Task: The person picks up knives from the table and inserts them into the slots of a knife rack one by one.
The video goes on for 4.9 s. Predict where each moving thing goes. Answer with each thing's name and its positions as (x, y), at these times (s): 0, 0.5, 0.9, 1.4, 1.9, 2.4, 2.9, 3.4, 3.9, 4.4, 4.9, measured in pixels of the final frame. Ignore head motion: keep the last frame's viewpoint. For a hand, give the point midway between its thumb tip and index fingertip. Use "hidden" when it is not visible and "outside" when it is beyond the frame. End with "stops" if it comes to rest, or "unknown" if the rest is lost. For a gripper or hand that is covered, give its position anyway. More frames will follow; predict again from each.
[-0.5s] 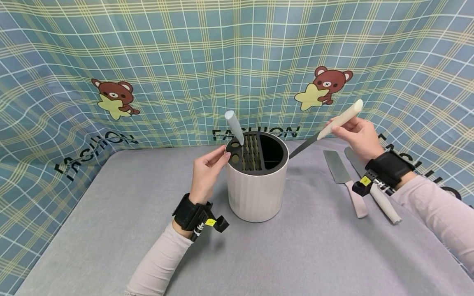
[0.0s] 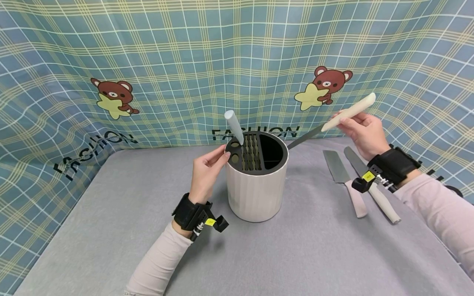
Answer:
cream-handled knife: (330, 123) (333, 116) (334, 110) (333, 101) (329, 100) (320, 103) (313, 106) (309, 107) (305, 103) (296, 96) (287, 95)
right hand: (341, 115) (348, 106) (351, 99) (353, 90) (351, 86) (340, 90) (332, 92) (328, 91) (321, 86) (309, 80) (296, 80)

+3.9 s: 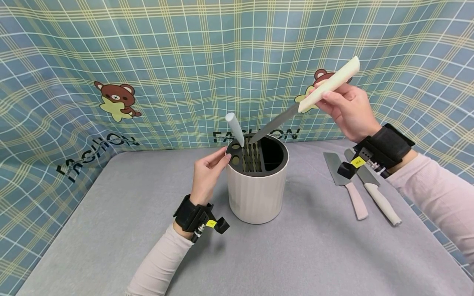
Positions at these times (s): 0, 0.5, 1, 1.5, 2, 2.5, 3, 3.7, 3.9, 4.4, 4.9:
cream-handled knife: (304, 105) (295, 99) (287, 98) (278, 105) (271, 110) (266, 115) (259, 125) (254, 133) stops
right hand: (321, 88) (308, 83) (296, 84) (283, 93) (274, 100) (268, 111) (258, 128) (255, 139) (254, 141) (253, 140) (259, 132)

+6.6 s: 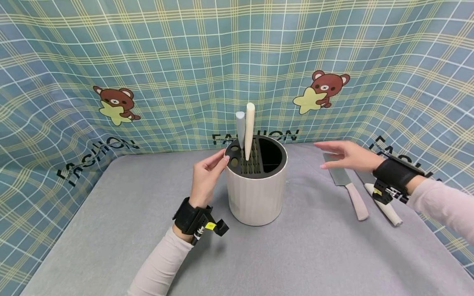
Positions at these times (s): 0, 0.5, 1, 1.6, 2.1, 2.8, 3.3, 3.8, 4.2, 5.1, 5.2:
pink-handled knife: (349, 185) (349, 185) (349, 185) (349, 185) (349, 185) (349, 185) (349, 186) (347, 185) (343, 183) (339, 175) (338, 174)
right hand: (320, 155) (332, 165) (343, 176) (350, 183) (354, 193) (359, 205) (359, 209) (354, 209) (348, 204) (342, 191) (342, 189)

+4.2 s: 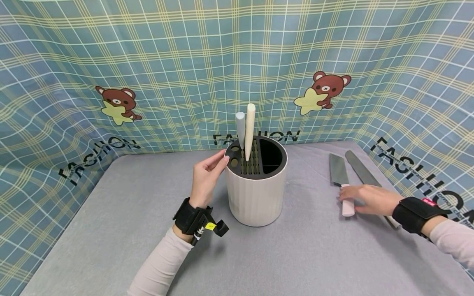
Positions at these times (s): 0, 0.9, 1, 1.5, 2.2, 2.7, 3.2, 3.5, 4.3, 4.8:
pink-handled knife: (344, 183) (339, 176) (338, 174) (339, 172) (340, 164) (341, 156) (340, 151) (340, 151) (339, 148) (342, 140)
right hand: (349, 205) (343, 192) (342, 189) (341, 180) (342, 169) (343, 161) (342, 151) (345, 145) (351, 135) (361, 124)

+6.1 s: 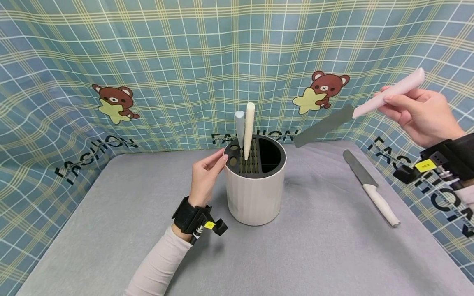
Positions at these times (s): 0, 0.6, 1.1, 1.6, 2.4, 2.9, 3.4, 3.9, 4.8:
pink-handled knife: (357, 111) hidden hidden hidden (313, 112) (307, 109) (299, 105) (295, 105) (277, 118)

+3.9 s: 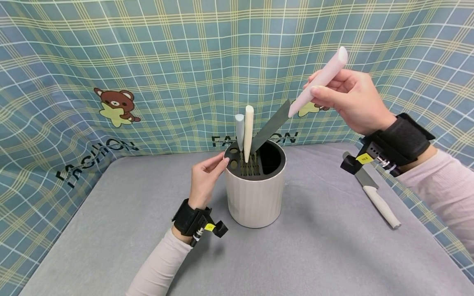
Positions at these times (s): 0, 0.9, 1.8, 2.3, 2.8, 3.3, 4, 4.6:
pink-handled knife: (294, 107) (276, 120) (268, 129) (262, 135) (261, 136) (260, 139) stops
right hand: (313, 87) (285, 105) (272, 118) (264, 132) (263, 133) (262, 139) (259, 141) (258, 140)

